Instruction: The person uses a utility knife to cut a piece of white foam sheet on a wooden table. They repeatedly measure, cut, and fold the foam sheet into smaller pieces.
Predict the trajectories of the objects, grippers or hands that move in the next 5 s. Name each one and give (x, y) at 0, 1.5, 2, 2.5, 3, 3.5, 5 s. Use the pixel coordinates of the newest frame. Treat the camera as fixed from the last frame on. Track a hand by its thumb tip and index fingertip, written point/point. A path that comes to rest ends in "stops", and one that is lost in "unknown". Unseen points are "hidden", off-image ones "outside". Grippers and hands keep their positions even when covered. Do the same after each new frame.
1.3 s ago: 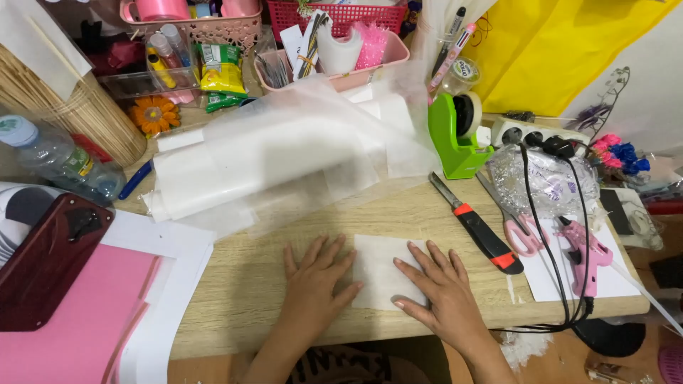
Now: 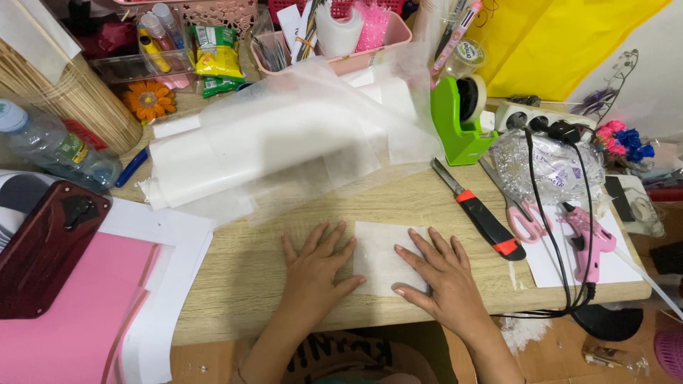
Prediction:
black and orange utility knife: (478, 212) (478, 212) (478, 212) (477, 210) (495, 300) (463, 365) (439, 335)
left hand: (364, 279)/(356, 243) (380, 263)/(374, 231) (414, 252)/(405, 215) (409, 250)/(405, 217) (400, 245)/(401, 214) (403, 247)/(404, 215) (426, 265)/(406, 215)
right hand: (397, 291)/(397, 249) (396, 287)/(397, 246) (395, 288)/(400, 249) (474, 228)/(492, 198) (493, 338)/(500, 290) outside/(473, 357) (428, 371)/(448, 325)

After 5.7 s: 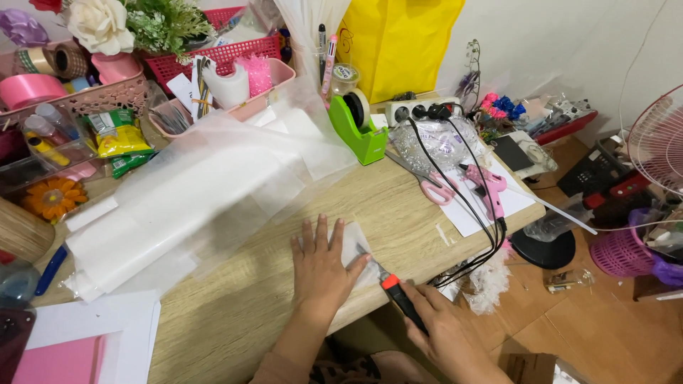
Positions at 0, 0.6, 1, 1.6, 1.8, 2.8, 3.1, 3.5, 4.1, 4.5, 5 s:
black and orange utility knife: (397, 292) (400, 277) (408, 273) (396, 262) (405, 262) (401, 208) (393, 209) stops
small white foam sheet: (346, 260) (348, 259) (347, 259) (347, 261) (348, 260) (342, 260) (340, 257) (344, 252) (287, 266) (179, 307) (85, 378)
roll of white translucent sheets: (190, 204) (190, 204) (190, 204) (190, 204) (190, 204) (190, 204) (190, 204) (190, 204) (190, 204) (190, 204) (191, 184)
left hand: (369, 254)/(339, 219) (371, 255)/(340, 219) (371, 255)/(339, 219) (369, 256)/(339, 220) (369, 256)/(339, 219) (370, 257)/(342, 222) (358, 257)/(333, 217) (367, 261)/(335, 211) (276, 281)/(258, 250) (178, 326)/(181, 323) outside
right hand: (405, 320)/(402, 281) (418, 300)/(404, 266) (423, 295)/(411, 264) (405, 283)/(399, 252) (416, 284)/(409, 252) (374, 226)/(372, 206) (342, 245)/(345, 226) (355, 245)/(351, 223) (317, 245)/(307, 225) (220, 278)/(204, 265) (154, 256)/(116, 250)

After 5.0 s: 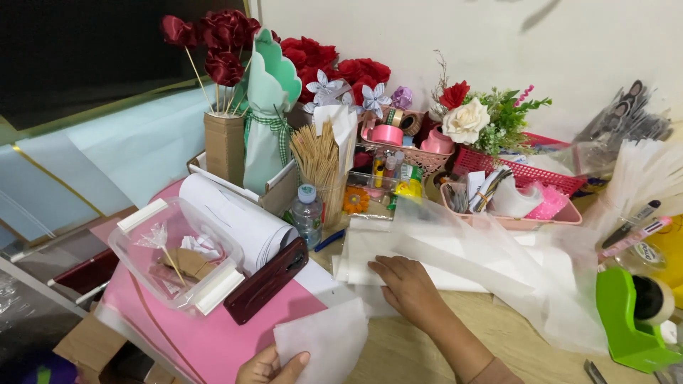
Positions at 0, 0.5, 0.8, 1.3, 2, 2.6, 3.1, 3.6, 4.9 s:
small white foam sheet: (322, 341) (370, 326) (373, 289) (369, 291) (365, 298) (386, 304) stops
small white foam sheet: hidden hidden hidden hidden hidden (556, 299) (564, 300) (558, 314) outside
roll of white translucent sheets: (448, 259) (449, 250) (453, 245) (450, 253) (448, 261) (445, 268) stops
left hand: (308, 355)/(303, 340) (361, 320)/(362, 311) (361, 287)/(353, 266) (354, 282)/(332, 255) (347, 291)/(337, 266) (432, 329)/(436, 309) (473, 341)/(475, 328) (492, 354)/(494, 338) outside
right hand: (385, 286)/(372, 265) (391, 261)/(381, 243) (395, 255)/(386, 235) (390, 262)/(381, 245) (379, 298)/(376, 278) (554, 344)/(550, 318) (542, 340)/(541, 311) (576, 353)/(553, 324) outside

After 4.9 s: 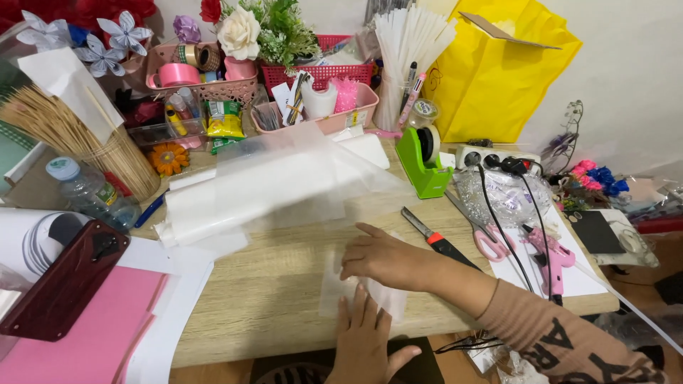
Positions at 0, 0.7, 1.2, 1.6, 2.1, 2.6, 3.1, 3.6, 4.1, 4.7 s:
small white foam sheet: (363, 279) (368, 289) (353, 284) (349, 285) (347, 285) stops
left hand: (419, 349)/(380, 312) (403, 346)/(375, 289) (393, 349)/(368, 299) (322, 327)/(315, 313) (312, 292)/(308, 281) (326, 293)/(313, 271) (319, 291)/(313, 275) stops
right hand: (359, 272)/(345, 280) (425, 294)/(438, 260) (397, 285)/(390, 248) (351, 309)/(322, 262) (361, 299)/(354, 280) (358, 301)/(348, 281) (356, 302)/(344, 283) stops

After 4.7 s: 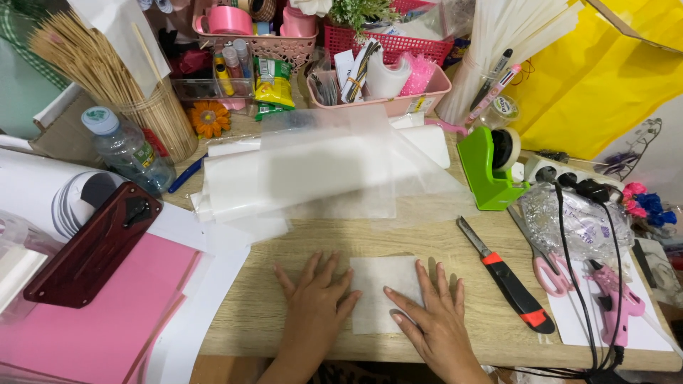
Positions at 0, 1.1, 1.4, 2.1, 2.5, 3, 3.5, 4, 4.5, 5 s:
black and orange utility knife: (504, 275) (504, 275) (504, 275) (504, 275) (504, 275) (504, 275) (504, 275) (503, 305) outside outside
left hand: (359, 293)/(352, 276) (356, 294)/(351, 278) (356, 295)/(351, 277) (356, 293)/(350, 275) (341, 282)/(339, 259) (395, 284)/(389, 249) (397, 286)/(387, 250) (395, 286)/(389, 252) (396, 292)/(391, 249) (410, 296)/(390, 251)
right hand: (395, 318)/(386, 292) (393, 320)/(385, 292) (392, 320)/(386, 292) (392, 319)/(384, 292) (392, 319)/(385, 292) (391, 319)/(386, 297) (449, 299)/(445, 285) (506, 335)/(521, 296) outside outside

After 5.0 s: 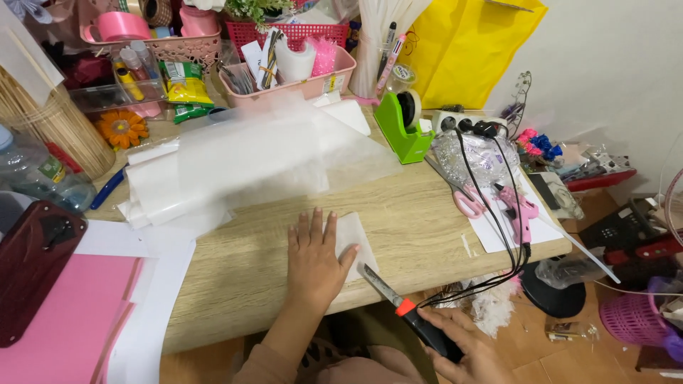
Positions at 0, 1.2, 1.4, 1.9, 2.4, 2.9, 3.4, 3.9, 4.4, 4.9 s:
black and orange utility knife: (416, 319) (383, 294) (383, 291) (383, 290) (382, 286) (398, 299) (398, 285) (408, 282) (396, 263) (393, 254)
right hand: (429, 349)/(421, 311) (379, 324)/(384, 291) (381, 322)/(384, 288) (381, 320)/(385, 288) (384, 317)/(384, 283) (401, 327)/(399, 296) (409, 310)/(397, 281) (417, 309)/(406, 281) (403, 286)/(395, 260) (400, 279)/(390, 253)

